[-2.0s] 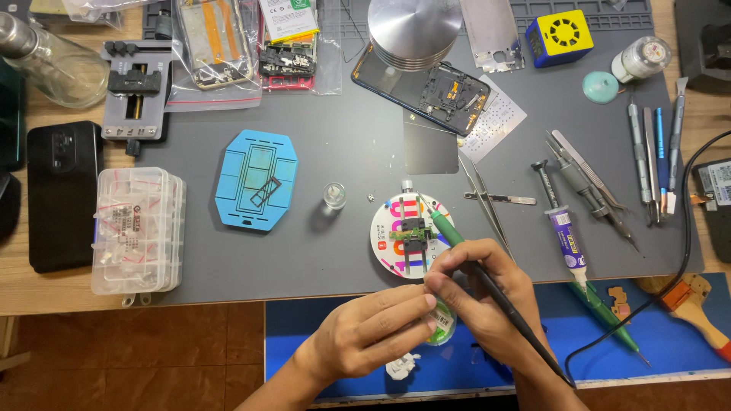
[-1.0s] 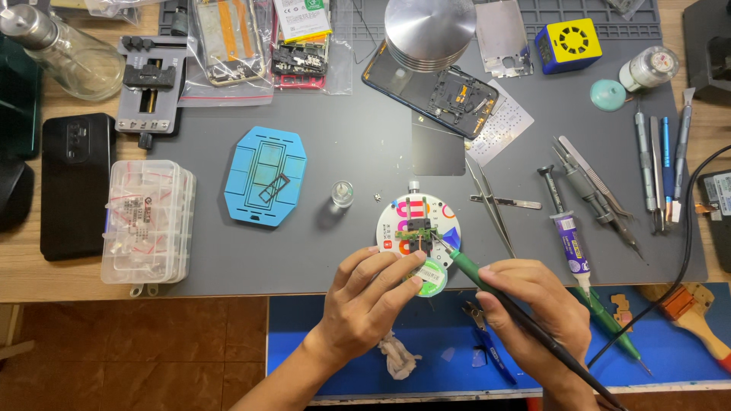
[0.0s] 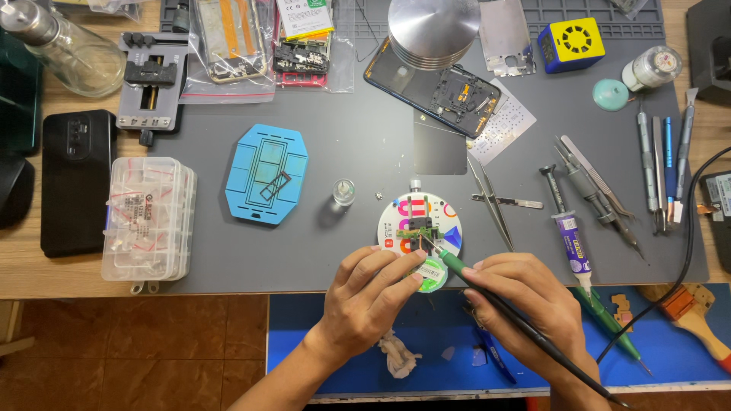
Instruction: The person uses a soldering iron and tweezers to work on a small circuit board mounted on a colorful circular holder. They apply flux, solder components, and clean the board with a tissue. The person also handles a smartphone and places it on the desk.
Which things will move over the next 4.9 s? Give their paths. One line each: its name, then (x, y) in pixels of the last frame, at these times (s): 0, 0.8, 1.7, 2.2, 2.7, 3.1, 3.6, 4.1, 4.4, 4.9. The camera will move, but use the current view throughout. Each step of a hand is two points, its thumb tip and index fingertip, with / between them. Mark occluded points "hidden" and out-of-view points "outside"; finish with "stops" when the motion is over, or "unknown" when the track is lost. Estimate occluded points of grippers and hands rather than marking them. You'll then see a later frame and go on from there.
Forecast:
green and black soldering iron: (512, 315) (511, 313) (511, 311) (525, 308) (515, 308) stops
right hand: (469, 294)/(466, 274) (471, 292)/(467, 272) (471, 292)/(467, 272) (488, 293)/(486, 274) (474, 292)/(471, 269) (473, 290)/(466, 269) stops

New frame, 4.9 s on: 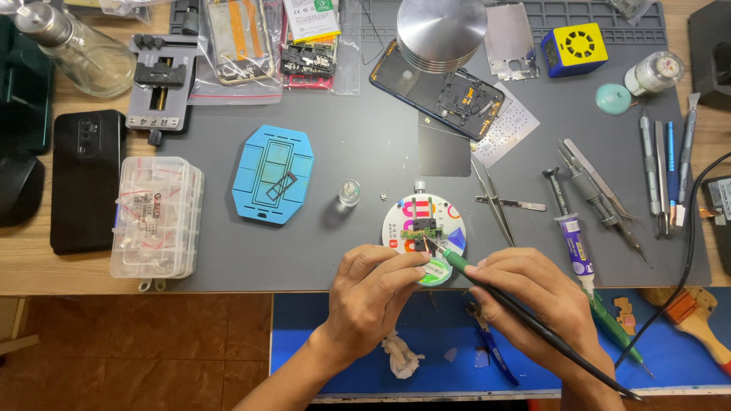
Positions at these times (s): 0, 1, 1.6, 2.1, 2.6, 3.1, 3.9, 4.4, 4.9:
green and black soldering iron: (516, 309) (519, 312) (524, 310) (520, 309) (521, 310) (521, 310) (521, 311) (523, 311) (538, 309)
right hand: (475, 291)/(467, 270) (477, 293)/(471, 273) (484, 291)/(479, 272) (479, 290)/(475, 271) (478, 289)/(474, 271) (479, 290)/(475, 271) (479, 291)/(475, 272) (483, 290)/(474, 271) (494, 286)/(492, 269)

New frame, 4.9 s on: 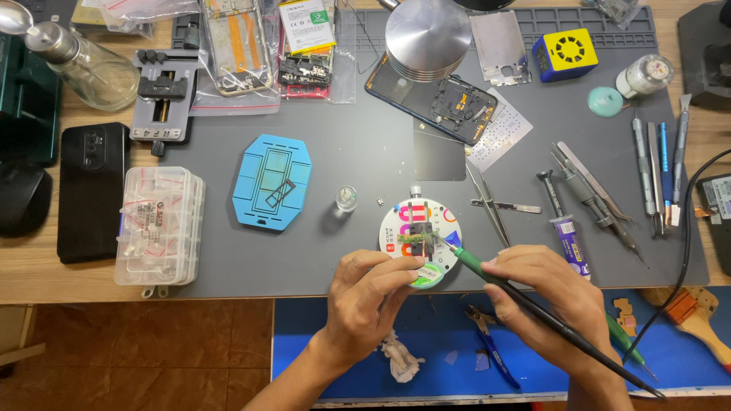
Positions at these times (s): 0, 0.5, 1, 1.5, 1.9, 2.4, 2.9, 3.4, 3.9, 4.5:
green and black soldering iron: (532, 308) (532, 309) (539, 308) (549, 313) (527, 316) (521, 317) (509, 316) (504, 315) (499, 317) (491, 321)
green desoldering wick spool: (425, 274) (423, 272) (360, 249) (390, 244) stops
left hand: (413, 277)/(411, 273) (412, 276)/(411, 270) (380, 256)/(369, 233) (401, 271)/(374, 212) (403, 266)/(389, 221) stops
right hand: (489, 286)/(486, 270) (493, 286)/(490, 267) (496, 289)/(503, 261) (514, 292)/(520, 280) (490, 297)/(499, 278) (483, 293)/(489, 276) (471, 291)/(478, 275) (467, 292)/(474, 276) (468, 296)/(473, 279) (461, 299)/(466, 284)

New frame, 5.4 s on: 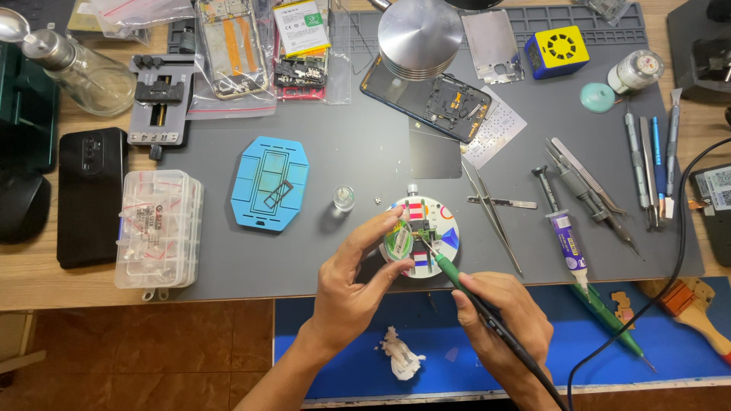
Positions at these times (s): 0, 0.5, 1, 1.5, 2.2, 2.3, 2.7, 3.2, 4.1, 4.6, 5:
green and black soldering iron: (484, 315) (485, 315) (485, 313) (484, 314) (502, 312) (501, 313) (495, 313) (491, 314) (484, 314) stops
right hand: (459, 295)/(463, 280) (459, 295)/(464, 282) (459, 294)/(463, 281) (458, 294)/(462, 280) (475, 295)/(482, 280) (473, 295)/(478, 282) (467, 295)/(472, 280) (462, 294)/(466, 281) (457, 297)/(462, 284) stops

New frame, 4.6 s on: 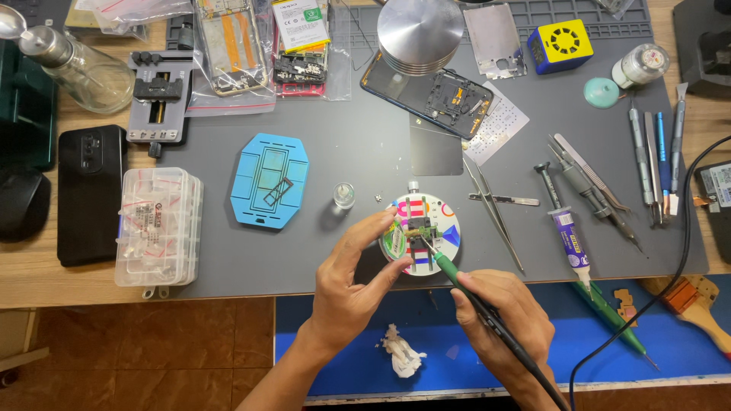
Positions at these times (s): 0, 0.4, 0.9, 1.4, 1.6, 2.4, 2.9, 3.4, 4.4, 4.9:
green and black soldering iron: (484, 313) (481, 313) (500, 314) (491, 314) (489, 313) (478, 318) stops

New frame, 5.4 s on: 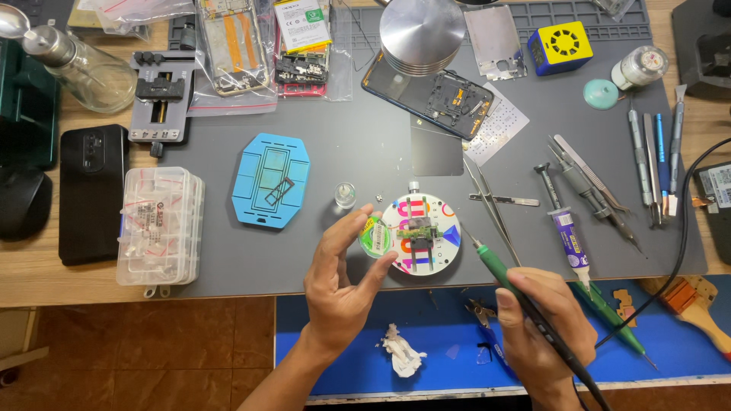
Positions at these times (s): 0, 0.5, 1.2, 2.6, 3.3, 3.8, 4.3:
green and black soldering iron: (525, 304) (470, 246) (471, 265) (483, 270) outside hidden hidden
green desoldering wick spool: (375, 236) (378, 235) (369, 246) (376, 237) (370, 241) (391, 314) (428, 343)
left hand: (391, 258)/(361, 219) (389, 255)/(374, 212) (376, 268)/(358, 227) (388, 257)/(371, 215) (390, 259)/(360, 221) (411, 339)/(384, 305) (443, 367)/(430, 347)
right hand: (506, 296)/(517, 280) (403, 284)/(452, 238) (402, 275)/(454, 255) (433, 279)/(462, 245) outside unknown

